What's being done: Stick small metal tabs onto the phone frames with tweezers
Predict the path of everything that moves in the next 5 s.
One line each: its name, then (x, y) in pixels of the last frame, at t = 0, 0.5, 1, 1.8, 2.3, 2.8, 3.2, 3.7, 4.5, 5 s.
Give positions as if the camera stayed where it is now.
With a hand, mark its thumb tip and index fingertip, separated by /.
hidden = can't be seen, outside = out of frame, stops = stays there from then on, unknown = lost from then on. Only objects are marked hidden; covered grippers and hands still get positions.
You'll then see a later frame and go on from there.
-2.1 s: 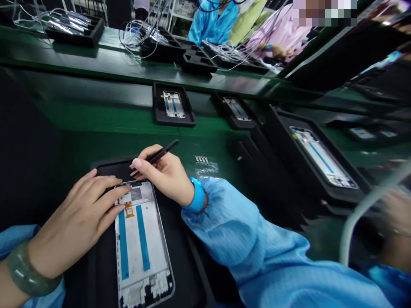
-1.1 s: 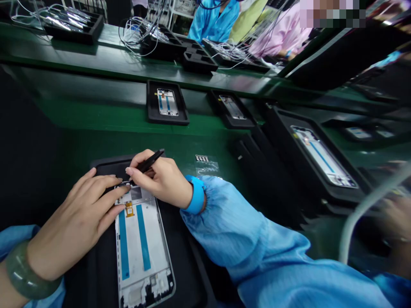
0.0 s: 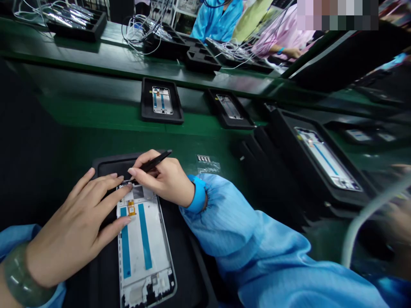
black tweezers: (152, 164) (142, 167) (137, 171) (149, 170) (152, 172) (150, 173) (157, 170) (143, 160) (153, 157) (146, 159)
right hand: (130, 170)/(134, 169) (123, 176)/(127, 170) (120, 178)/(124, 174) (128, 177)/(132, 174) (128, 182)/(131, 175) (126, 184)/(129, 175) (128, 180)/(132, 175) (123, 169)/(130, 167) (132, 164)/(137, 163) (128, 167)/(131, 166)

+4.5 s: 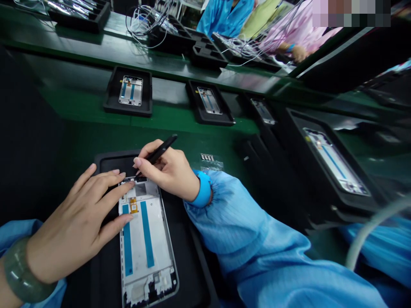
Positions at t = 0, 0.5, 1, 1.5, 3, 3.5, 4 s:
black tweezers: (157, 154) (151, 156) (155, 154) (172, 143) (197, 109) (233, 153) (233, 152)
black tray with phone frame: (130, 92) (130, 92) (130, 92) (130, 92) (137, 85) (155, 158) (174, 241)
black tray with phone frame: (209, 101) (209, 101) (209, 101) (209, 101) (195, 95) (186, 95) (186, 95)
left hand: (128, 219)/(134, 184) (129, 218)/(134, 184) (129, 219)/(135, 185) (128, 215)/(134, 184) (121, 124)/(118, 114) unknown
right hand: (136, 161)/(140, 159) (132, 164)/(135, 163) (135, 161)/(139, 161) (151, 143)/(149, 148) (201, 88)/(192, 104) (219, 149)/(222, 152) (218, 148)/(220, 151)

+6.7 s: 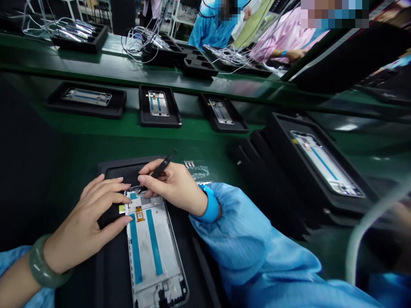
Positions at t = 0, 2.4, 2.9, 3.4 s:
black tray with phone frame: (159, 104) hidden hidden (406, 161)
left hand: (126, 218)/(129, 201) (135, 213)/(140, 195) (129, 221)/(137, 197) (125, 223)/(138, 199)

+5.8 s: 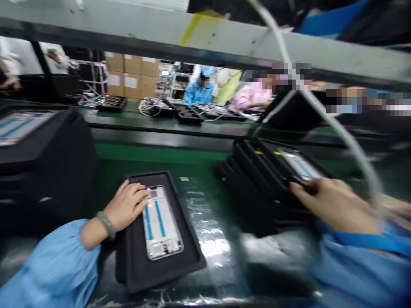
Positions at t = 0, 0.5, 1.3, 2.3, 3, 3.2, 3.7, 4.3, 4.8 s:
black tweezers: hidden (219, 176) (164, 175) (163, 181) (165, 175) (165, 176) (163, 174) (161, 174) (157, 174)
black tray with phone frame: (299, 166) (313, 172) stops
right hand: (296, 187)/(307, 191) (212, 168)/(205, 178) (154, 180)/(156, 178) (154, 182)/(154, 181) (154, 180)/(156, 178) (154, 181)/(155, 179) stops

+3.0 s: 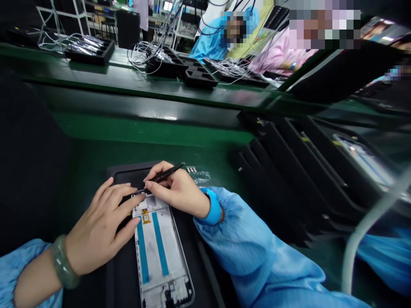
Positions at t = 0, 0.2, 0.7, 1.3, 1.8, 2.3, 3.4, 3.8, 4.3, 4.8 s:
black tweezers: (164, 175) (163, 178) (160, 174) (157, 173) (152, 174) (158, 174) (161, 161) (182, 132) (206, 138) (213, 162)
black tray with phone frame: (162, 251) (162, 251) (162, 251) (162, 251) (162, 251) (162, 251) (157, 249) (140, 180) (136, 111) (136, 111)
left hand: (134, 219)/(146, 195) (134, 219)/(146, 194) (134, 218)/(145, 195) (133, 216)/(146, 194) (134, 216)/(144, 195) (139, 222)/(145, 194) (135, 218)/(145, 205) (114, 194)/(112, 161) (125, 200)/(127, 173) (203, 208)/(199, 189)
right hand: (147, 185)/(149, 180) (147, 186)/(148, 182) (144, 184)/(146, 181) (146, 182)/(145, 180) (143, 184)/(143, 183) (144, 183)/(147, 180) (163, 165)/(157, 158) (176, 136)/(177, 138) (207, 125)/(200, 139) (203, 158)/(206, 161)

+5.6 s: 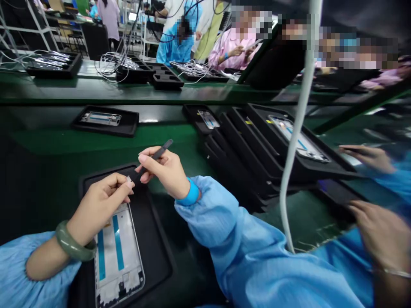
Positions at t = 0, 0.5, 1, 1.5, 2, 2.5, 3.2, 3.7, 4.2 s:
black tweezers: (154, 157) (140, 161) (124, 173) (121, 176) (121, 176) (121, 176) (120, 171) (117, 179) (116, 179)
small metal tab: (129, 180) (120, 189) (105, 197) (104, 197) (105, 197) (106, 197) hidden hidden hidden
left hand: (135, 181)/(132, 189) (116, 195)/(114, 205) (102, 225)/(102, 207) (101, 225)/(102, 209) (101, 225)/(103, 209) (101, 225)/(109, 204) (104, 224)/(108, 202) stops
right hand: (139, 157)/(141, 156) (121, 165)/(126, 164) (104, 177)/(113, 180) (101, 184)/(110, 185) (101, 184)/(109, 186) (100, 185)/(108, 186) (100, 179)/(109, 176) (104, 186)/(105, 183) (103, 185)/(104, 184)

